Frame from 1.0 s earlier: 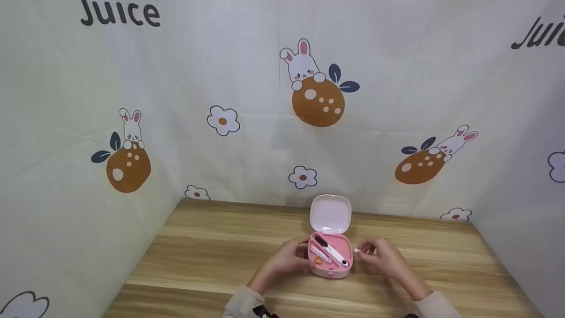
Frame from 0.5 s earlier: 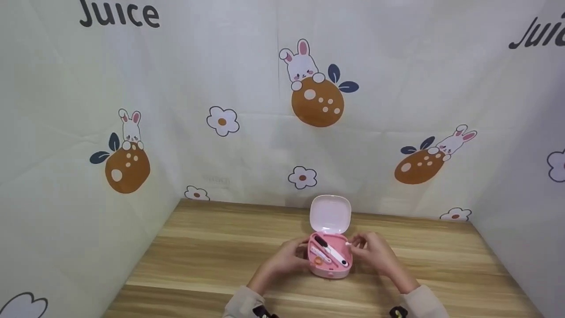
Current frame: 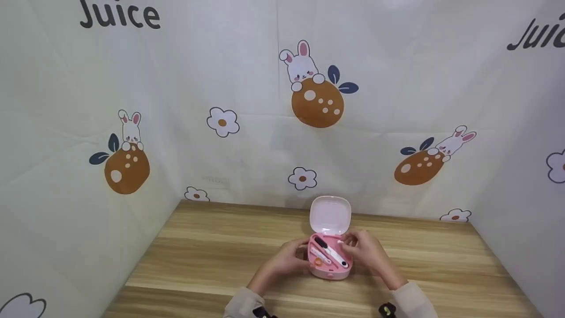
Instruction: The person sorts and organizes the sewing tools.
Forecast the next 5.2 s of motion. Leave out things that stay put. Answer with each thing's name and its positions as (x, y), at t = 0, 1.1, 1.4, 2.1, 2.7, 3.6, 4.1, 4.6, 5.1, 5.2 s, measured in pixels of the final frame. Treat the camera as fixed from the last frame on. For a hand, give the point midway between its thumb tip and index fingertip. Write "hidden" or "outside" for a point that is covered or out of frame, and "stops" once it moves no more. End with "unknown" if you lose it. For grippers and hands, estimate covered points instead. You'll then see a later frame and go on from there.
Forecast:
left hand: (311, 254) (312, 253) (310, 254) (309, 231) (314, 215) (317, 210) (317, 214) (322, 219) (321, 223) (321, 225)
right hand: (338, 247) (331, 247) (332, 246) (343, 234) (346, 212) (342, 210) (345, 210) (344, 216) (340, 225) (340, 227)

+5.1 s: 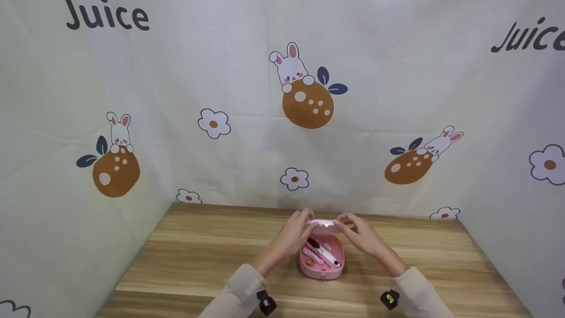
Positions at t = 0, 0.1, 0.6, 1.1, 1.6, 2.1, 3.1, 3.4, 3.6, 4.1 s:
left hand: (313, 224) (313, 225) (313, 237) (313, 247) (313, 255) (311, 258) stops
right hand: (332, 225) (331, 227) (329, 236) (329, 246) (329, 254) (329, 259) stops

